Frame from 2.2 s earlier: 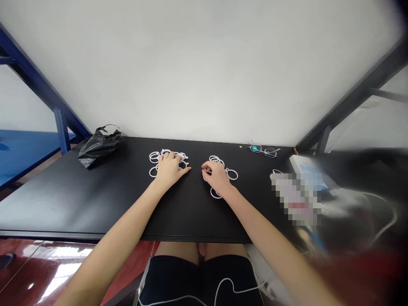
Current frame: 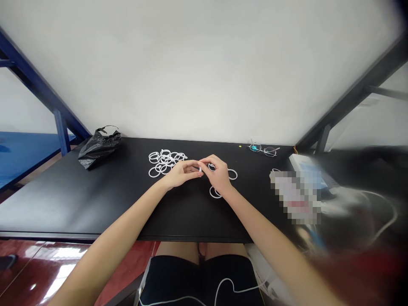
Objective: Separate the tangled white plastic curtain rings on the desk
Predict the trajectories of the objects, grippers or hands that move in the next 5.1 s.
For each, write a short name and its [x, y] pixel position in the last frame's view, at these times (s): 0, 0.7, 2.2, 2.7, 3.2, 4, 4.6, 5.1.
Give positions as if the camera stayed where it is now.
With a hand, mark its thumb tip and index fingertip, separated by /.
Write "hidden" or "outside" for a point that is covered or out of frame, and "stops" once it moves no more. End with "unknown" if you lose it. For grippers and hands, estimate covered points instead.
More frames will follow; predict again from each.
white plastic curtain ring: [200, 167] [187, 161] hidden hidden hidden hidden hidden hidden
white plastic curtain ring: hidden hidden [207, 168] [207, 165] [198, 162] [196, 168] [196, 168] [190, 167]
left hand: [203, 175]/[206, 167] [189, 164]/[190, 156] [191, 166]/[191, 163] [205, 176]/[207, 160] [199, 162]/[197, 164] [199, 162]/[198, 171] [199, 163]/[195, 173] [201, 171]/[191, 166]
right hand: [201, 163]/[199, 165] [202, 167]/[202, 162] [212, 164]/[203, 164] [206, 162]/[201, 164] [202, 162]/[201, 160] [198, 165]/[200, 171] [197, 164]/[199, 170] [208, 160]/[207, 162]

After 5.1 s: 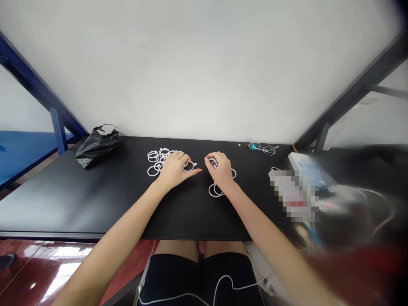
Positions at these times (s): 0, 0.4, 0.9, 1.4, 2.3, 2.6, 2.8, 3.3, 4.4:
white plastic curtain ring: hidden hidden hidden [210, 164] [204, 167] [201, 165] [201, 165] [196, 162] [188, 167]
left hand: [200, 169]/[190, 165] [196, 170]/[191, 164] [195, 171]/[190, 165] [195, 171]/[190, 165] [206, 174]/[205, 163] [206, 171]/[207, 163] [205, 170]/[206, 163] [200, 166]/[199, 157] [191, 164]/[192, 161]
right hand: [207, 159]/[206, 160] [208, 164]/[207, 162] [206, 167]/[207, 162] [209, 165]/[207, 164] [200, 162]/[201, 163] [198, 162]/[203, 161] [198, 162]/[203, 160] [202, 157]/[206, 157] [211, 164]/[208, 163]

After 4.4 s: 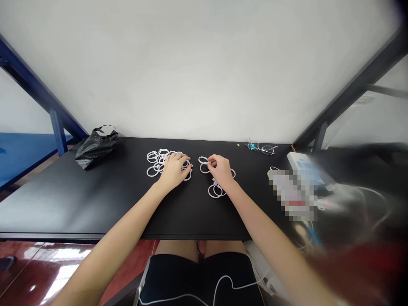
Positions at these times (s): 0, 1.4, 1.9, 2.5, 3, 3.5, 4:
white plastic curtain ring: [204, 160] [207, 164] [200, 164] [198, 166] [191, 161] [189, 159] [188, 166]
left hand: [190, 164]/[191, 161] [192, 165]/[194, 163] [202, 173]/[202, 154] [204, 172]/[203, 160] [198, 161]/[198, 159] [196, 163]/[193, 156] [194, 169]/[190, 160]
right hand: [210, 164]/[207, 163] [213, 156]/[210, 156] [202, 157]/[205, 156] [198, 160]/[202, 161] [199, 159]/[198, 158] [200, 161]/[201, 157] [204, 168]/[203, 165]

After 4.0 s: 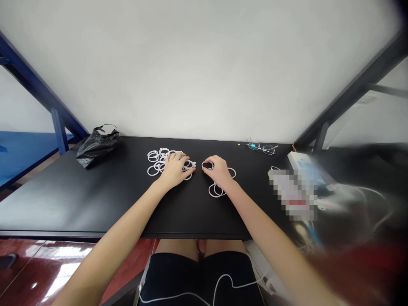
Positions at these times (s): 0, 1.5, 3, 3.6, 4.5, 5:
white plastic curtain ring: [208, 166] [197, 159] [192, 160] stops
left hand: [194, 168]/[190, 159] [199, 161]/[192, 169] [194, 168]/[190, 170] [194, 169]/[191, 170] [194, 168]/[192, 166] [194, 168]/[192, 166]
right hand: [204, 167]/[204, 164] [202, 157]/[200, 156] [202, 167]/[203, 170] [203, 166]/[202, 163] [210, 162]/[207, 159] [209, 165]/[206, 162]

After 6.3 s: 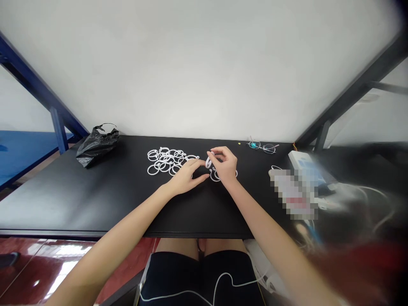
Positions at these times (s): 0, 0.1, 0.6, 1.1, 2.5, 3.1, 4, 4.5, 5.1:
white plastic curtain ring: [208, 162] [208, 164] [203, 164] [203, 166] [201, 170] [193, 163] stops
left hand: [207, 175]/[209, 167] [207, 174]/[209, 170] [207, 170]/[202, 171] [206, 169]/[198, 167] [205, 168]/[202, 166] [195, 158]/[194, 158] [191, 158]/[193, 154] [195, 159]/[198, 157] [199, 158]/[203, 161]
right hand: [210, 152]/[211, 152] [207, 154]/[209, 154] [203, 160]/[204, 158] [204, 157]/[205, 159] [208, 156]/[208, 161] [196, 166]/[198, 161] [196, 166]/[196, 163] [195, 166]/[196, 156] [198, 161]/[196, 162]

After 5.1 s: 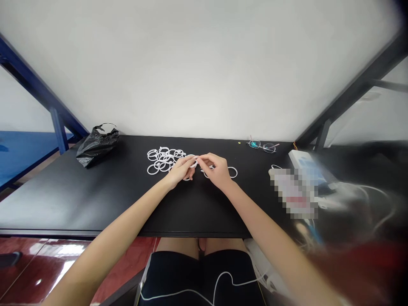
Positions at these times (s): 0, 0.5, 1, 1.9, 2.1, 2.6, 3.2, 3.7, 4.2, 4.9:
white plastic curtain ring: hidden hidden hidden [208, 162] [212, 159] [213, 159] [214, 158] [213, 156] [214, 157] [222, 150]
left hand: [199, 158]/[203, 161] [197, 159]/[199, 163] [198, 172]/[192, 165] [199, 171]/[194, 164] [199, 171]/[194, 164] [199, 171]/[195, 165] [201, 170]/[198, 162] [204, 172]/[203, 162] [205, 169]/[206, 169] [210, 181]/[210, 182]
right hand: [198, 160]/[196, 161] [199, 158]/[199, 160] [202, 167]/[203, 167] [208, 166]/[206, 164] [210, 160]/[209, 158] [211, 157]/[210, 157] [209, 154]/[211, 154] [214, 147]/[216, 147] [214, 147]/[217, 148] [225, 142]/[228, 145]

